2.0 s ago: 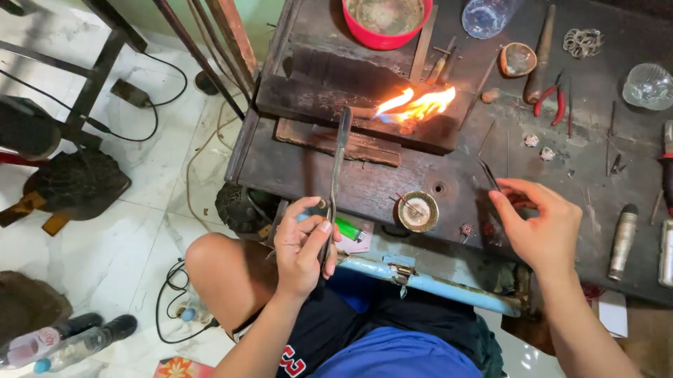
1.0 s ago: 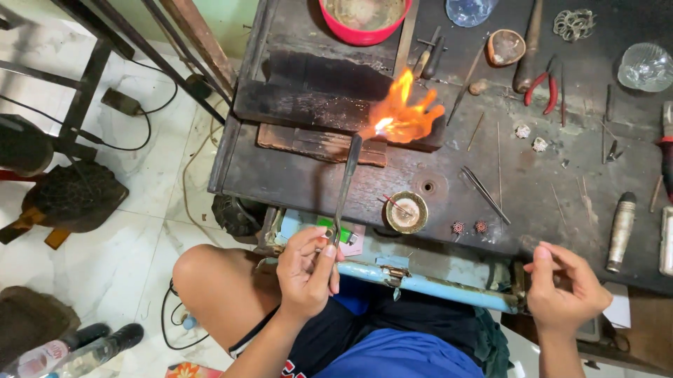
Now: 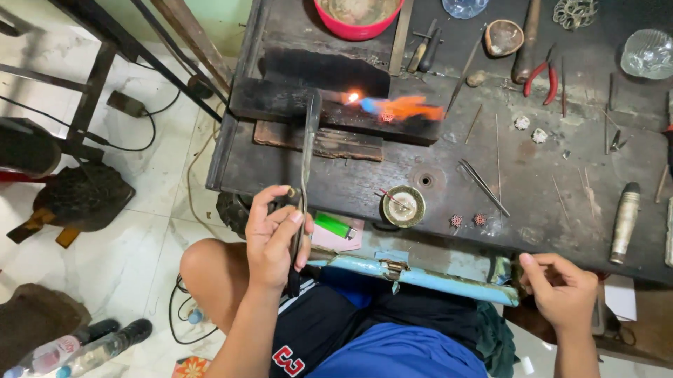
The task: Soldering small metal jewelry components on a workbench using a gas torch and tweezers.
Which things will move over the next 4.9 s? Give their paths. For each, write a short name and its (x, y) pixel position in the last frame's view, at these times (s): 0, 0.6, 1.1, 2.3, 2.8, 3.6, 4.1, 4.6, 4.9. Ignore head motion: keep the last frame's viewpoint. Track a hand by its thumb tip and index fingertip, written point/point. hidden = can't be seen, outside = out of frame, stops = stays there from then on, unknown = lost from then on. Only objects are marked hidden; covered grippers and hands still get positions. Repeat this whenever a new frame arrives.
gas soldering torch: (305, 173) (327, 193) (333, 193) (312, 181) (312, 180) (301, 177) stops
left hand: (296, 214)/(289, 194) (318, 241)/(312, 221) (320, 244)/(317, 224) (305, 230)/(298, 210) (305, 231)/(299, 210) (295, 226)/(286, 205) stops

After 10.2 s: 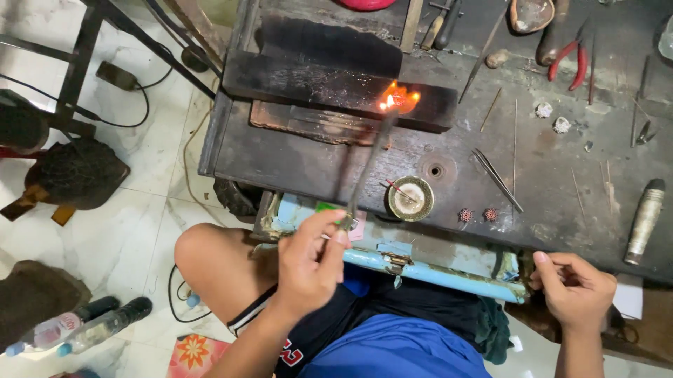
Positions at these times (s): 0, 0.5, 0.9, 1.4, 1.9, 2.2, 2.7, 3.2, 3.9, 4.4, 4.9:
gas soldering torch: (362, 182) (444, 196) (443, 194) (444, 195) (442, 198) (442, 195) (440, 195) (440, 194) (445, 203) (443, 198) (441, 196)
left hand: (342, 236)/(342, 215) (410, 259)/(436, 238) (411, 248)/(438, 231) (414, 247)/(439, 233) (412, 251)/(436, 237) (409, 250)/(435, 236) (410, 249)/(435, 234) (407, 247)/(433, 232) (411, 255)/(437, 242) (409, 251)/(434, 237) (406, 249)/(433, 236)

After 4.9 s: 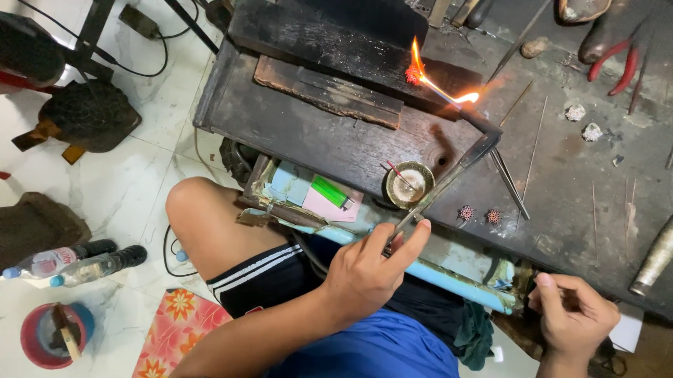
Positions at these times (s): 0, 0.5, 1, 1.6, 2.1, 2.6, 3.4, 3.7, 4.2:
gas soldering torch: (442, 186) (444, 188) (443, 187) (443, 185) (439, 183) (434, 175) outside outside outside
left hand: (394, 236)/(425, 227) (396, 237)/(427, 228) (397, 238)/(427, 228) (396, 236)/(426, 226) (393, 234)/(421, 225) (388, 227)/(417, 214) outside outside outside
right hand: (544, 272)/(541, 280) (546, 271)/(542, 279) (546, 271)/(542, 280) (545, 272)/(541, 281) (545, 271)/(542, 279) (543, 270)/(540, 280) (544, 272)/(534, 286) (541, 275)/(531, 289) (538, 273)/(528, 287)

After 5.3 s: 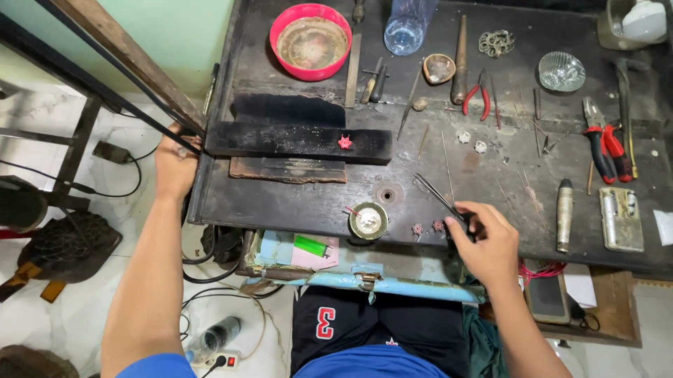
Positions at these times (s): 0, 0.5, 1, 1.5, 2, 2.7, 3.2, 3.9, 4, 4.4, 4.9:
metal tweezers: (442, 200) (446, 202) (446, 203) (462, 206) (406, 179) (324, 139) (332, 154) (368, 190) (368, 190) (358, 205) (345, 219)
small filigree jewelry piece: (345, 142) (345, 142) (345, 142) (345, 142) (345, 142) (345, 143) (366, 158) (409, 198) (409, 200) (395, 193) (381, 206)
left hand: (201, 139)/(197, 124) (139, 188)/(130, 178) (404, 280)/(410, 274) (407, 299)/(412, 291) (337, 203)/(351, 187) (305, 141)/(318, 136) (326, 154)/(332, 152) (360, 188)/(362, 191) (360, 188)/(362, 192) (338, 198)/(350, 196) (316, 216)/(332, 216)
right hand: (452, 218)/(457, 205) (456, 212)/(459, 203) (470, 216)/(466, 211) (476, 216)/(472, 211) (423, 272)/(422, 269) (447, 273)/(447, 270) stops

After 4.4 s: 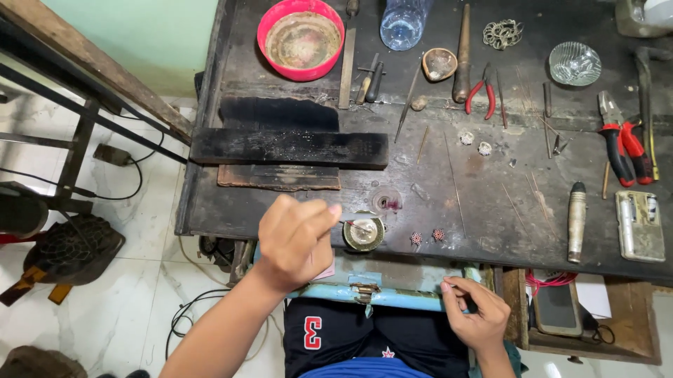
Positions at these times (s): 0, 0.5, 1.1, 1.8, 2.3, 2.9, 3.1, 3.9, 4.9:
metal tweezers: (347, 217) (335, 230) (327, 234) (353, 240) (335, 229) (354, 218) (366, 220) (432, 232) (448, 267)
small filigree jewelry piece: (389, 203) (374, 214) (370, 220) (399, 222) (376, 210) (386, 197) (395, 197) hidden hidden
small filigree jewelry piece: (415, 238) (415, 238) (415, 238) (415, 238) (415, 238) (415, 238) (415, 238) hidden (403, 249)
left hand: (322, 214)/(335, 211) (302, 231)/(318, 231) (296, 228)/(311, 237) (325, 231)/(333, 245) (305, 231)/(315, 236) (331, 224)/(340, 226) (361, 229)/(355, 228) (341, 272)/(332, 259) (323, 282)/(313, 271)
right hand: (446, 283)/(448, 279) (446, 283)/(447, 279) (446, 282)/(448, 279) (448, 282)/(448, 281) (449, 282)/(449, 281) (378, 276)/(371, 253) (366, 240)/(361, 228) (433, 242)/(418, 249) (458, 275)/(453, 269)

